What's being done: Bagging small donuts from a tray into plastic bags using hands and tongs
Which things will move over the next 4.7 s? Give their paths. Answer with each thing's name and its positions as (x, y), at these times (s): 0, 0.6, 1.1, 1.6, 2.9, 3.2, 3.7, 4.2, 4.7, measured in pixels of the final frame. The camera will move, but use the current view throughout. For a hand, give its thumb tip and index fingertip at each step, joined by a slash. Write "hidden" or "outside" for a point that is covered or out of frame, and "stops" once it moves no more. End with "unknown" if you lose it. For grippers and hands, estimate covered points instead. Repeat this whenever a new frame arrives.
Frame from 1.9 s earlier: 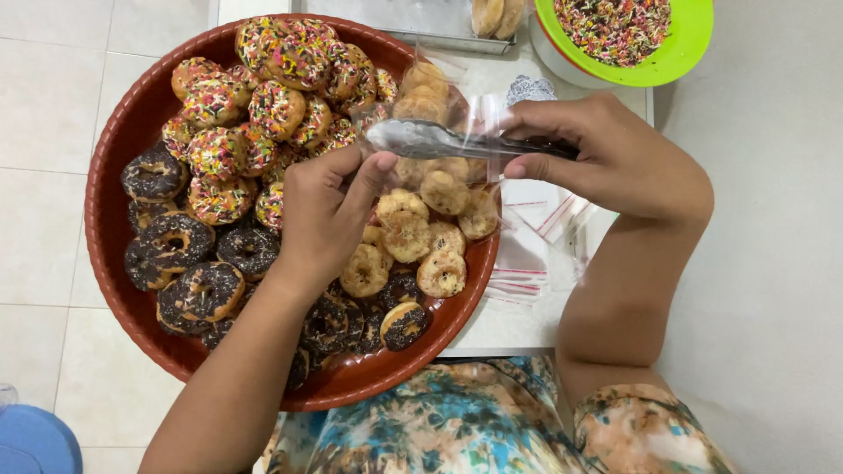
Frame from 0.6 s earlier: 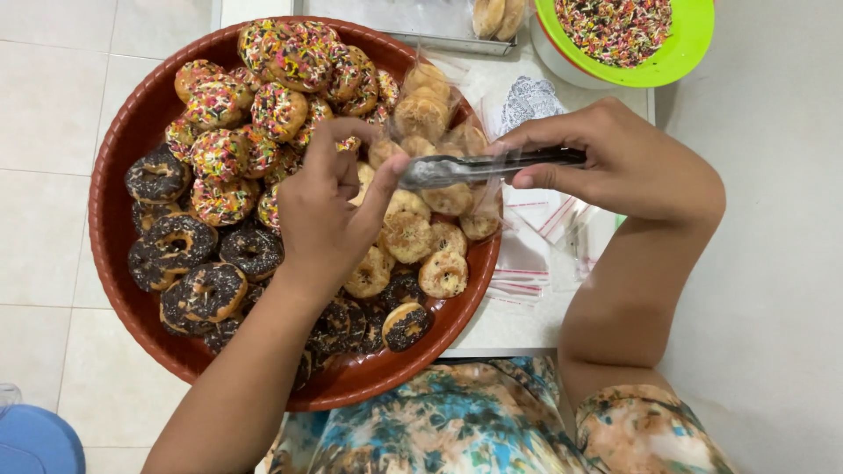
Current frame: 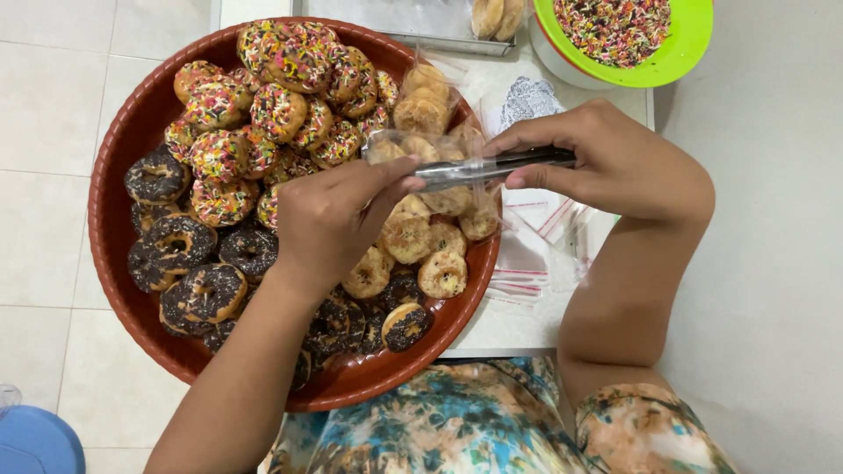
metal tongs: (485, 167) (488, 152) (500, 175) (395, 190) (392, 187) (460, 178) (568, 161) (547, 160) (552, 165)
clear plastic bag: (424, 165) (424, 151) (342, 95) (343, 106) (367, 109) (364, 109) (386, 137) (386, 143) (397, 148)
small plain donut: (357, 185) (357, 185) (357, 185) (357, 185) (357, 193) (380, 180) (464, 143) (446, 144) (450, 154)
left hand: (418, 181)/(413, 159) (391, 160)/(389, 153) (300, 118)/(302, 117) (305, 126)/(309, 124) (326, 122)/(324, 119) (319, 120)/(322, 117) (362, 144)/(367, 132) (371, 150)/(375, 136) (385, 161)/(386, 153)
right hand: (507, 184)/(478, 162) (515, 168)/(494, 139) (531, 211)/(513, 143) (418, 213)/(419, 180) (412, 207)/(423, 183) (473, 210)/(458, 149) (584, 204)/(584, 130) (557, 210)/(565, 129) (566, 212)/(564, 135)

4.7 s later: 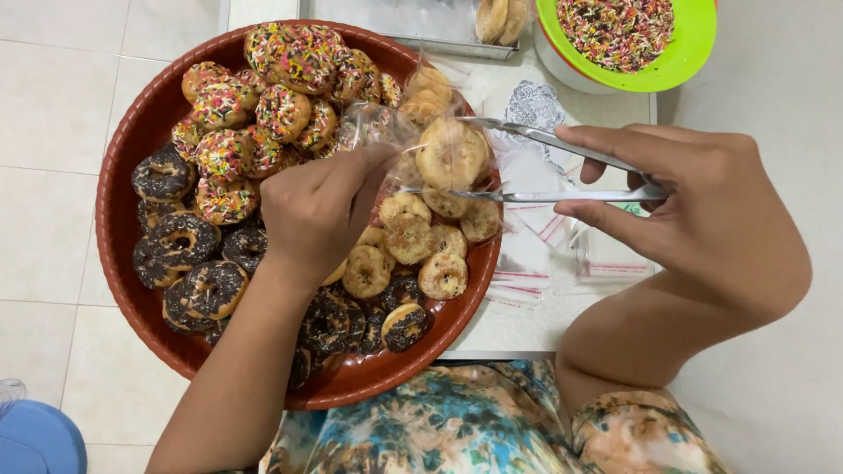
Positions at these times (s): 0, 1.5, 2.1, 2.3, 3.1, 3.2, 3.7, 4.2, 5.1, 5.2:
metal tongs: (553, 166) (534, 170) (517, 172) (507, 172) (516, 175) (542, 164) (635, 31) (519, 68) (545, 44) (527, 52)
clear plastic bag: (399, 147) (396, 152) (409, 158) (408, 159) (406, 181) (404, 174) (374, 142) (381, 142) (391, 144) (391, 144)
small plain donut: (452, 154) (438, 155) (428, 158) (423, 159) (410, 167) (405, 161) (365, 124) (370, 125) (381, 128) (382, 128)
left hand: (388, 160)/(389, 152) (397, 159)/(391, 160) (402, 167)/(376, 116) (404, 177)/(380, 128) (402, 183)/(390, 184) (395, 170)/(386, 170) (356, 146)/(337, 143) (364, 145)/(347, 145) (376, 152)/(354, 149) (377, 149)/(357, 151)
right hand: (567, 213)/(565, 137) (539, 220)/(545, 146) (535, 219)/(531, 151) (532, 217)/(523, 156) (542, 221)/(529, 147) (562, 220)/(557, 132) (652, 10)/outside (540, 112)/(506, 28) (496, 77)/(511, 89) (453, 110)/(475, 96)

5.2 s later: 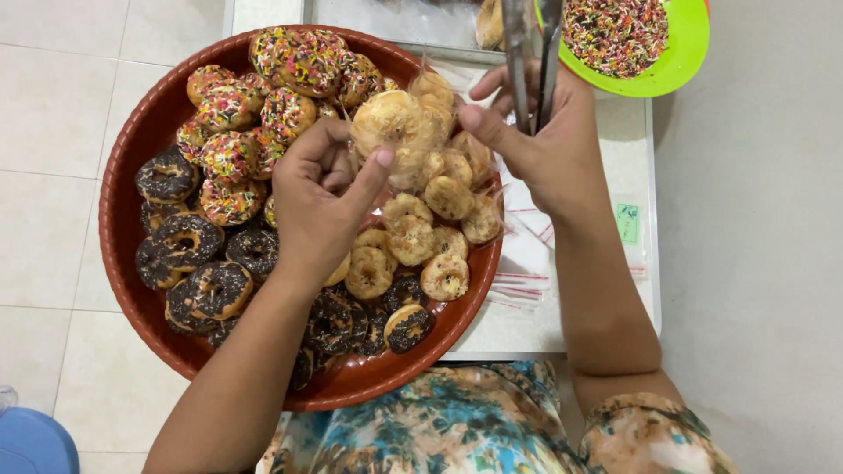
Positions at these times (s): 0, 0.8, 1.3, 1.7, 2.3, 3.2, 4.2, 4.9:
metal tongs: (532, 55) (477, 79) (483, 80) (481, 77) (476, 74) (474, 78) (454, 125) (478, 107)
clear plastic bag: (398, 145) (402, 149) (416, 167) (419, 169) (417, 169) (427, 165) (416, 181) (428, 163)
small plain donut: (390, 128) (391, 123) (404, 133) (407, 145) (408, 146) (422, 160) (415, 187) (428, 165)
left hand: (384, 149)/(364, 151) (393, 147)/(369, 161) (396, 159)/(378, 160) (379, 154)/(377, 151) (378, 150)/(370, 136) (388, 157)/(379, 168) (371, 145)/(363, 151) (407, 165)/(396, 119)
right hand: (459, 111)/(480, 98) (429, 131)/(448, 125) (440, 130)/(461, 116) (447, 141)/(469, 116) (443, 134)/(463, 121) (448, 136)/(465, 121) (440, 167)/(457, 162) (470, 152)/(467, 132)

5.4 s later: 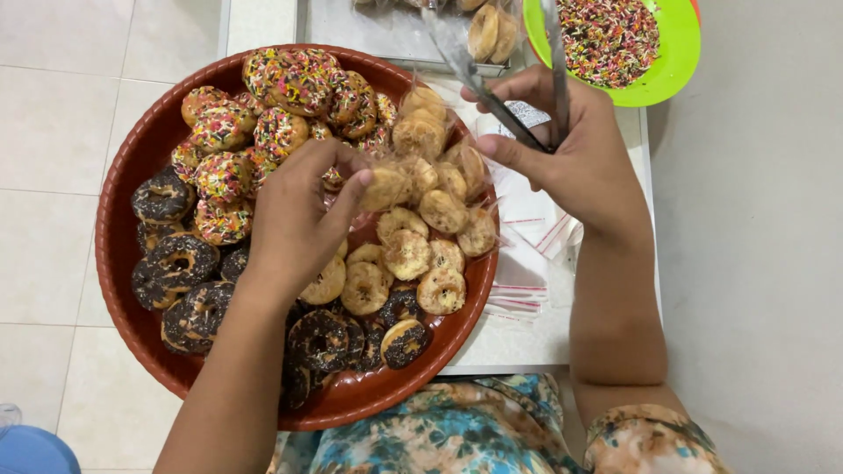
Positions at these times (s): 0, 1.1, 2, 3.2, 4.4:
metal tongs: (516, 76) (547, 88) (549, 126) (538, 119) (556, 99)
clear plastic bag: (379, 184) (352, 189) (349, 187) (347, 173) (347, 173)
small plain donut: (381, 186) (355, 193) (352, 192) (351, 185) (351, 185)
clear plastic bag: hidden (528, 189) (524, 185) (453, 212) (413, 231)
left hand: (368, 171)/(359, 178) (330, 199)/(325, 196) (325, 187)/(309, 183) (422, 217)/(400, 234) (412, 200)/(386, 228)
right hand: (477, 140)/(495, 105) (521, 143)/(540, 142) (531, 173)/(534, 156) (489, 180)/(500, 169) (571, 140)/(575, 143)

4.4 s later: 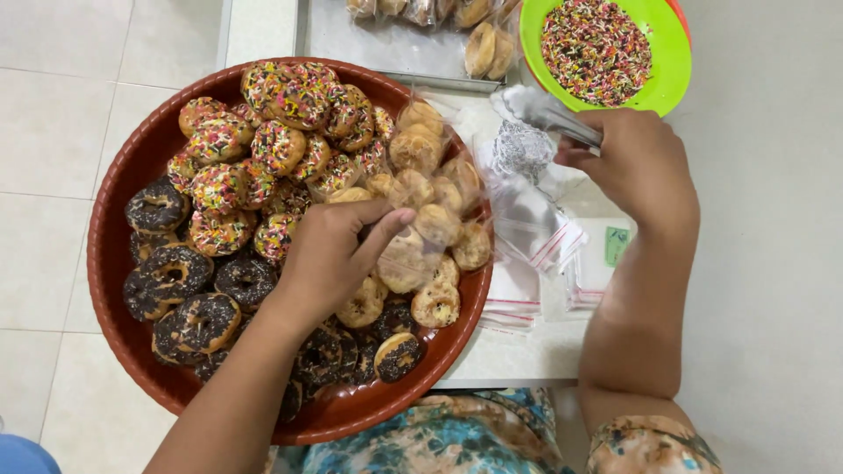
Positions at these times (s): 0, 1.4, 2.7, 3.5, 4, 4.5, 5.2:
metal tongs: (553, 118) (470, 158) (447, 164) (439, 170) (475, 143) (477, 203) (456, 215)
clear plastic bag: (411, 248) (433, 240) (418, 247) (417, 243) (406, 215) (405, 209) (383, 197)
left hand: (410, 217)/(384, 245) (420, 229)/(404, 239) (406, 218)/(391, 245) (410, 236)/(395, 245) (396, 215)/(376, 227) (398, 218)/(385, 223) (405, 226)/(399, 222)
right hand: (567, 158)/(571, 162) (463, 193)/(468, 189) (431, 218)/(438, 208) (422, 216)/(426, 212) (500, 167)/(483, 162) (491, 215)/(495, 187) (468, 235)/(478, 208)

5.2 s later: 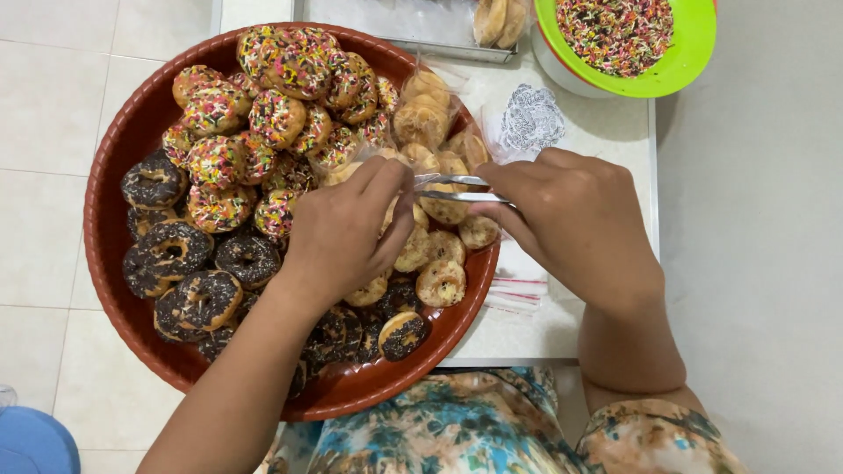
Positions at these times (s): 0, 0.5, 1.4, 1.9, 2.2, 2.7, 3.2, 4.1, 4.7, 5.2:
metal tongs: (461, 188) (451, 181) (432, 175) (460, 162) (485, 161) (477, 180) (483, 178) (481, 181) (476, 186) (476, 173)
clear plastic bag: (385, 169) (368, 155) (383, 149) (421, 165) (445, 161) (442, 182) (443, 179) (435, 179) (433, 186) (433, 175)
left hand: (407, 199)/(401, 195) (407, 190)/(410, 185) (415, 197)/(406, 204) (422, 206)/(400, 192) (378, 162)/(367, 173) (382, 170)/(375, 180) (378, 166)/(369, 193) (382, 163)/(359, 169) (423, 200)/(418, 172) (414, 188)/(400, 178)
right hand: (473, 209)/(484, 180) (446, 209)/(469, 119) (447, 207)/(444, 159) (470, 191)/(480, 150) (501, 183)/(514, 135) (491, 202)/(498, 155) (500, 195)/(496, 151) (495, 195)/(479, 129) (488, 206)/(468, 135) (496, 188)/(477, 131)

